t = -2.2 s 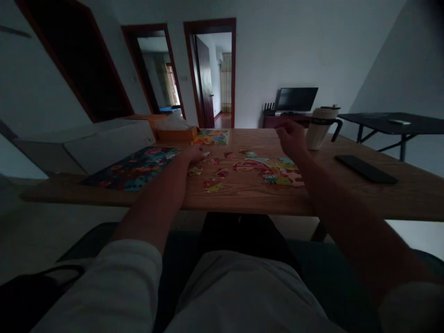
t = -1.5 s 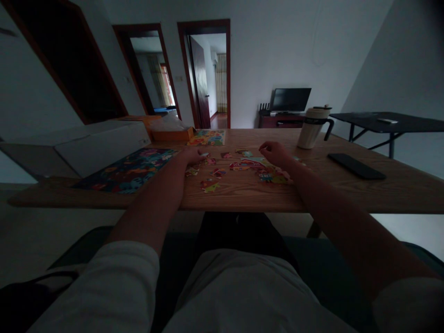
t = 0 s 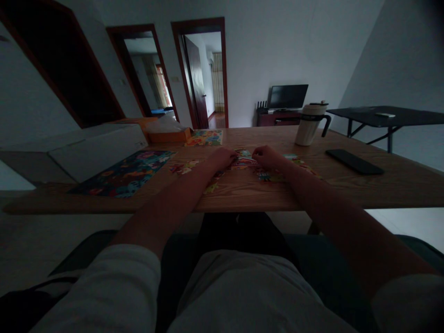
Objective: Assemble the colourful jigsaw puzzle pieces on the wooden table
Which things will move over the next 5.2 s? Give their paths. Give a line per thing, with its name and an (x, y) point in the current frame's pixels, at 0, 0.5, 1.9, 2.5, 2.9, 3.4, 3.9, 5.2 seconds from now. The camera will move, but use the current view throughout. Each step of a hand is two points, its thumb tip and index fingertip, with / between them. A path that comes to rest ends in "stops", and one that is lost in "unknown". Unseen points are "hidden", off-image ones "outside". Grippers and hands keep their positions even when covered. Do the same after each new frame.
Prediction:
red and pink striped jigsaw piece: (217, 173) (217, 173) (217, 173) (218, 173) (222, 172) (231, 168) (233, 169) (234, 170)

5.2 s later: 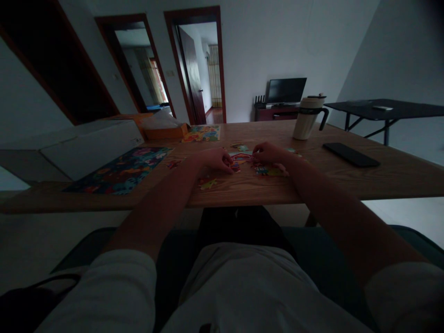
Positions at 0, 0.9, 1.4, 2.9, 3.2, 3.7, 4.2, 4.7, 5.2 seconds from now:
dark red patterned jigsaw piece: (173, 164) (173, 164) (173, 164) (179, 163) (185, 156) (244, 149) (243, 156) (243, 163) (244, 164)
left hand: (233, 174)/(231, 168) (236, 171)/(231, 168) (233, 172)/(235, 169) (180, 168)/(181, 160) (187, 164)/(186, 156) (243, 156)/(244, 150) (248, 161)/(246, 156) (243, 166)/(241, 162) (242, 171)/(241, 168)
right hand: (255, 156)/(253, 157) (254, 157)/(253, 157) (254, 157)/(253, 157) (253, 158)/(253, 159) (252, 160)/(254, 159) (249, 154)/(247, 156) (247, 158)/(249, 164) (246, 163)/(254, 166) (248, 165)/(248, 162)

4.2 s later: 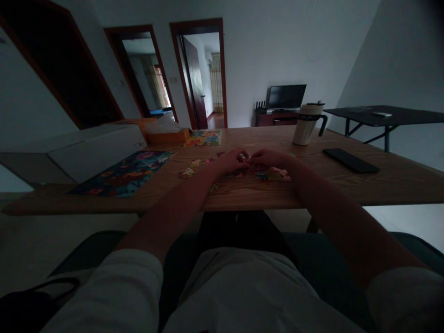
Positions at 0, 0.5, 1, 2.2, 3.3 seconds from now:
dark red patterned jigsaw piece: (245, 160) (244, 167) (245, 168) (246, 169) (250, 170)
left hand: (250, 165)/(247, 160) (244, 171)/(242, 166) (243, 175)/(242, 172) (242, 173)/(241, 170) (251, 176)/(254, 170)
right hand: (249, 163)/(251, 169) (247, 167)/(256, 171) (249, 170)/(249, 166) (251, 176)/(246, 172) (255, 177)/(249, 167)

